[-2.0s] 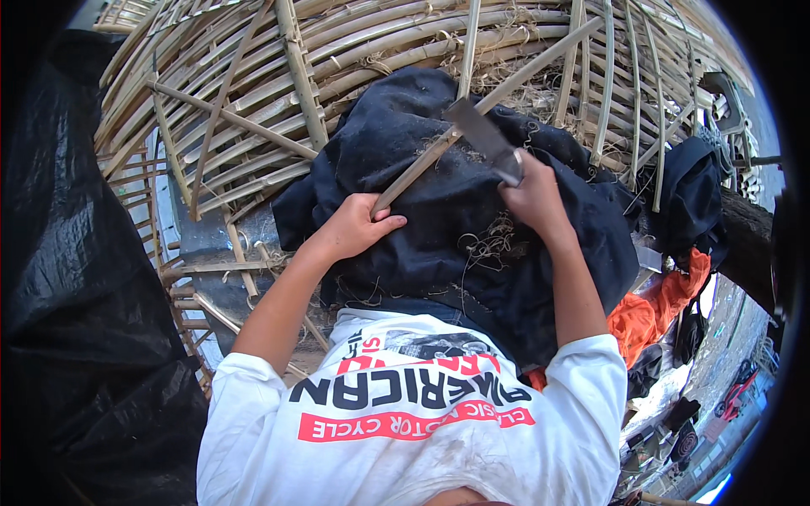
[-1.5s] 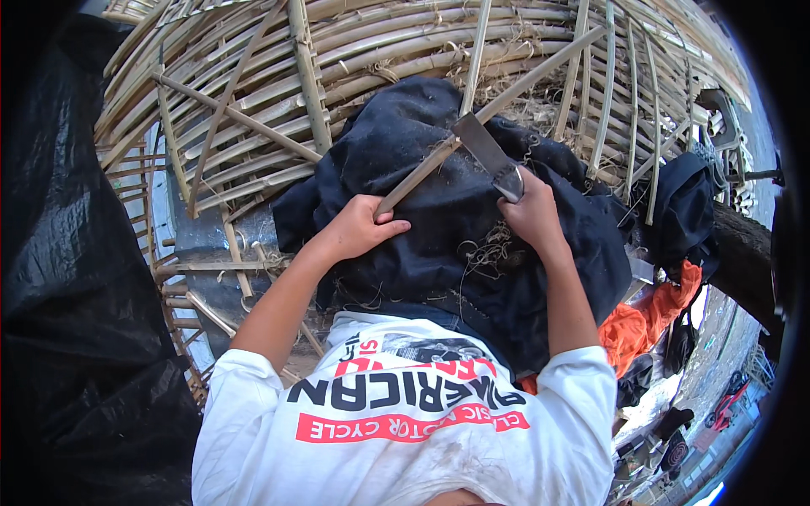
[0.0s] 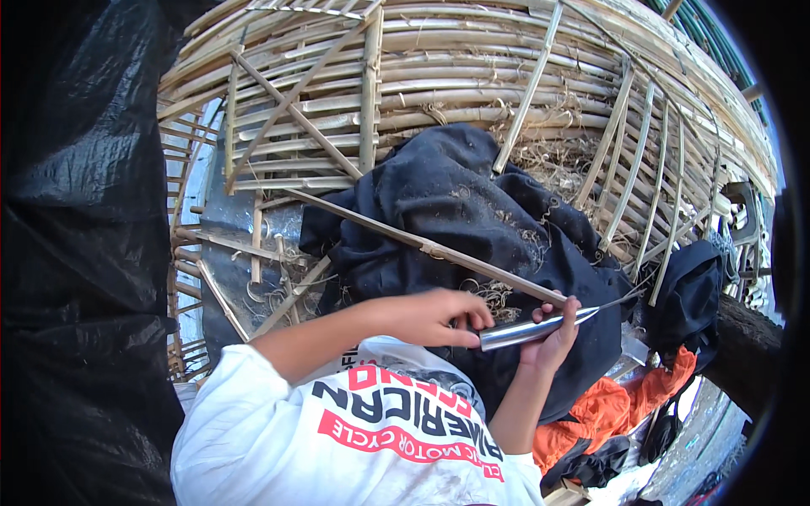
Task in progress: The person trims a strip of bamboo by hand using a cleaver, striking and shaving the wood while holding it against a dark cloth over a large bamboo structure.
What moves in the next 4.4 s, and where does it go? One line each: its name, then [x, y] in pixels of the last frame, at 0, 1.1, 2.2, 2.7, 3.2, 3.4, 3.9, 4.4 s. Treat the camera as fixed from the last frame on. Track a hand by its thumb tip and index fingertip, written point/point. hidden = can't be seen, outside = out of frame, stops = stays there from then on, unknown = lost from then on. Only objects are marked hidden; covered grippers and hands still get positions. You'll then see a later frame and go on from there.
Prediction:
bamboo strip: [428, 247] [464, 201] [480, 203] [471, 195] [475, 183] [472, 186] [465, 192] [478, 185]
metal-handled cleaver: [563, 321] [502, 214] [514, 214] [494, 221] [477, 216] [493, 205] [498, 198] [479, 219]
left hand: [476, 333]/[490, 312] [401, 251]/[383, 272] [415, 245]/[387, 268] [413, 242]/[391, 269] [406, 238]/[394, 268] [406, 235]/[392, 263] stops
right hand: [575, 298]/[572, 304] [500, 238]/[514, 223] [525, 232]/[529, 220] [491, 255]/[507, 242] [485, 267]/[506, 257] [499, 254]/[518, 247] [503, 249]/[528, 247] [510, 252]/[534, 241]

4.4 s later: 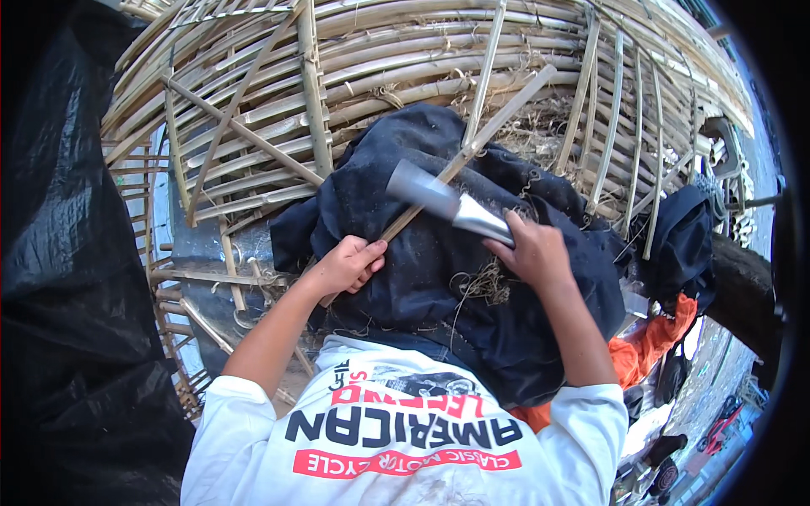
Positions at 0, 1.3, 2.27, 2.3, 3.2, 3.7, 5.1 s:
bamboo strip: [448, 173] [435, 171] [424, 164] [422, 164] [429, 162] stops
metal-handled cleaver: [456, 207] [480, 169] [455, 187] [454, 187] [455, 176] [457, 163] [439, 202]
left hand: [383, 242]/[366, 270] [385, 235]/[377, 268] [363, 241]/[336, 271] [363, 241]/[336, 271] [372, 239]/[343, 273] stops
right hand: [494, 237]/[518, 221] [500, 217]/[528, 210] [487, 222]/[488, 213] [487, 221]/[487, 211] [486, 211]/[484, 204] [475, 212]/[488, 201] [473, 210]/[499, 200]

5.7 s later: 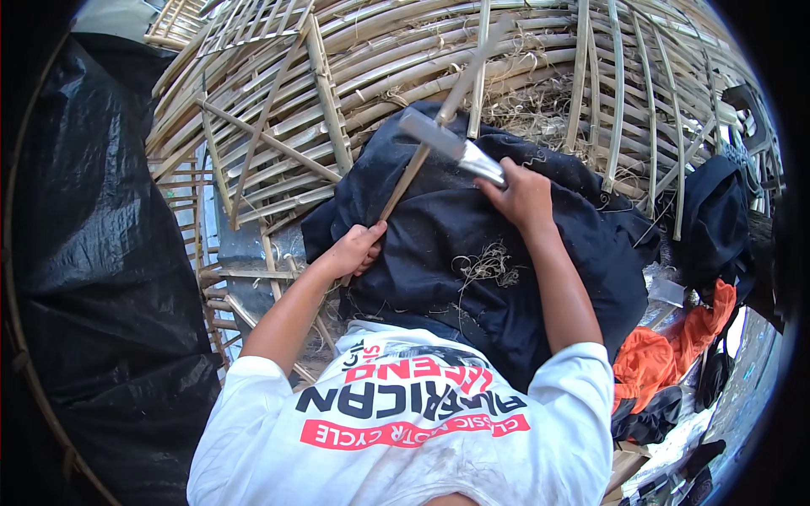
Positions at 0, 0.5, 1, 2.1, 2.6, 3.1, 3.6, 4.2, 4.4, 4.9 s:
bamboo strip: [432, 137] [430, 139] [434, 137] [436, 144] [430, 135] [429, 140] [441, 158] [445, 172] [447, 174] [456, 173]
metal-handled cleaver: [461, 152] [448, 160] [465, 147] [481, 138] [480, 137] [539, 129] [565, 150] [540, 140] [500, 178] [545, 156]
left hand: [384, 222]/[363, 253] [385, 220]/[364, 250] [383, 218]/[363, 247] [390, 211]/[368, 241] [387, 213]/[366, 243] [385, 214]/[363, 244] [369, 233]/[343, 263] [374, 229]/[350, 259] [376, 227]/[350, 262] [375, 230]/[353, 247]
right hand: [478, 186]/[507, 178] [478, 179]/[510, 173] [476, 175]/[508, 176] [493, 167]/[520, 161] [495, 170]/[523, 163] [534, 157]/[552, 161] [558, 184]/[562, 179] [533, 170]/[533, 182] [505, 202]/[515, 205] [547, 185]/[546, 187]

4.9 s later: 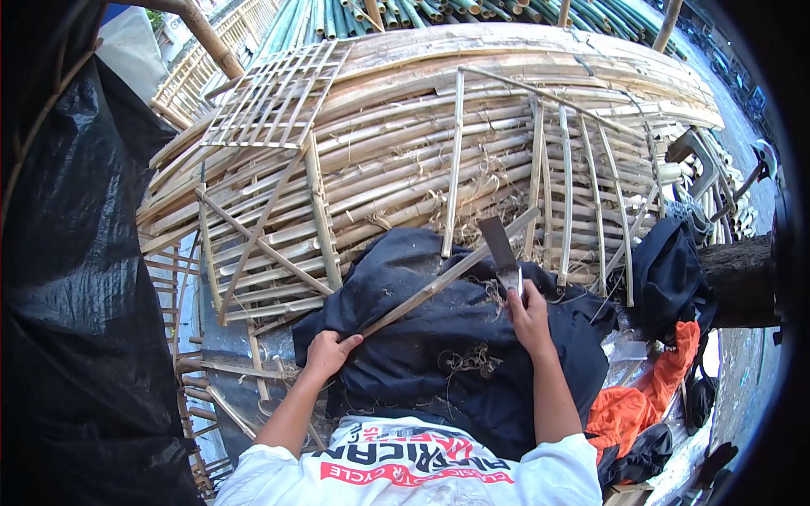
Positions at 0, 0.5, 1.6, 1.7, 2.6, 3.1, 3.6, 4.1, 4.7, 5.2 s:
bamboo strip: [433, 287] [431, 278] [424, 283] [425, 283] [424, 276] [420, 277] [422, 278] [420, 278] [428, 291] [429, 294]
metal-handled cleaver: [508, 267] [517, 251] [485, 271] [473, 284] [464, 279] [462, 283] [481, 264] [437, 296] [483, 309] [532, 268]
left hand: [364, 338]/[343, 352] [354, 323]/[334, 349] [354, 322]/[331, 349] [354, 321]/[332, 349] [356, 323]/[335, 348] [355, 326]/[334, 348] [358, 329]/[338, 351] [356, 329]/[339, 351] [358, 344]/[336, 355] [354, 354]/[341, 360]
right hand: [510, 291]/[509, 292] [515, 273]/[526, 278] [486, 297]/[506, 296] [477, 305]/[497, 303] [465, 302]/[484, 301] [463, 306]/[484, 301] [469, 298]/[490, 297] [445, 319]/[463, 312] [481, 330]/[497, 330] [524, 291]/[533, 297]

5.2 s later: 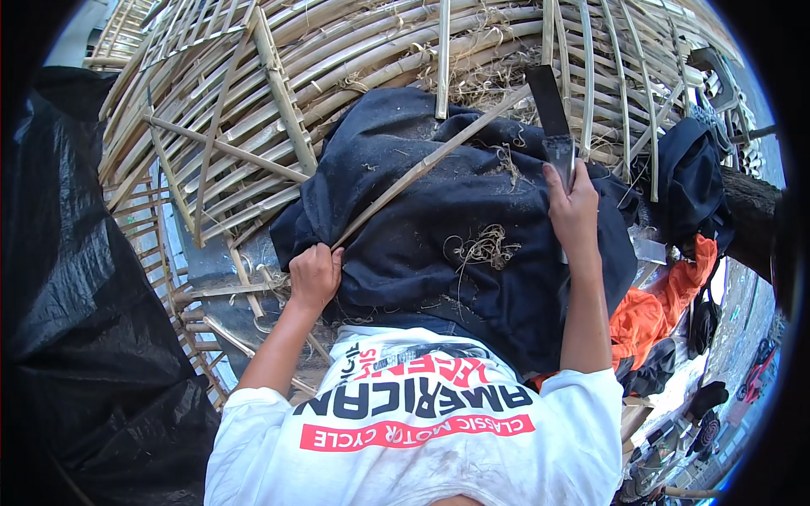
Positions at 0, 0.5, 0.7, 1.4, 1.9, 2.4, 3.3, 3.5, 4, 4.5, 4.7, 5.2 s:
metal-handled cleaver: [557, 137] [543, 133] [503, 155] [530, 126] [513, 130] [489, 148] [465, 172] [438, 204] [546, 135] [524, 136] [470, 172] [503, 149]
left hand: [341, 249]/[327, 258] [340, 250]/[328, 256] [339, 249]/[328, 255] [339, 245]/[333, 248] [341, 246]/[333, 250] [343, 247]/[333, 252] [340, 245]/[335, 243] [342, 244]/[334, 242] [338, 250]/[328, 252] [341, 247]/[333, 243] stops
right hand: [549, 164]/[558, 173] [526, 160]/[540, 168] [498, 181]/[515, 180] [508, 154]/[522, 158] [499, 156]/[517, 156] [484, 171]/[503, 165] [461, 199]/[473, 187] [448, 223]/[464, 211] [537, 159]/[545, 166] [502, 171]/[517, 172] [475, 194]/[494, 188] [493, 177]/[512, 182]

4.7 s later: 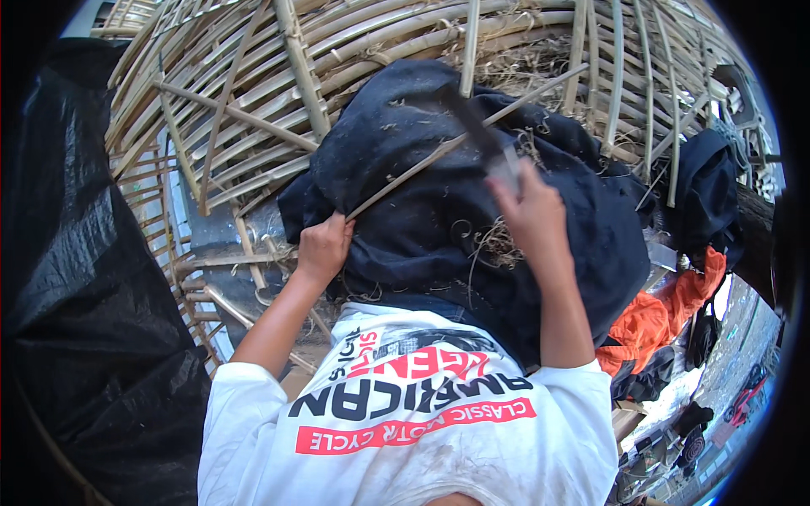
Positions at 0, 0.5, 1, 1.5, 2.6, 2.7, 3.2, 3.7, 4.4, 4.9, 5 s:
bamboo strip: [443, 148] [438, 144] [438, 146] [432, 153] [351, 154] [347, 136] [521, 175] [542, 163] [425, 130] [425, 149] [425, 146]
metal-handled cleaver: [494, 153] [530, 133] [526, 142] [468, 180] [526, 203] [525, 205] [570, 217] [525, 231] [451, 183] [489, 132] [485, 133]
left hand: [352, 221]/[344, 213] [351, 220]/[343, 214] [349, 223]/[340, 219] [348, 224]/[342, 218] [294, 252]/[303, 246] [295, 257]/[301, 242] [404, 279]/[407, 254] [419, 280]/[422, 249] [397, 199]/[393, 206] stops
right hand: [498, 176]/[517, 172] [518, 160]/[536, 168] [520, 167]/[537, 167] [469, 206]/[490, 192] [510, 232]/[516, 222] [508, 234]/[513, 226] [534, 246]/[548, 230] [517, 257]/[532, 236] [469, 200]/[464, 175] [507, 151]/[501, 129] [503, 154]/[497, 131]

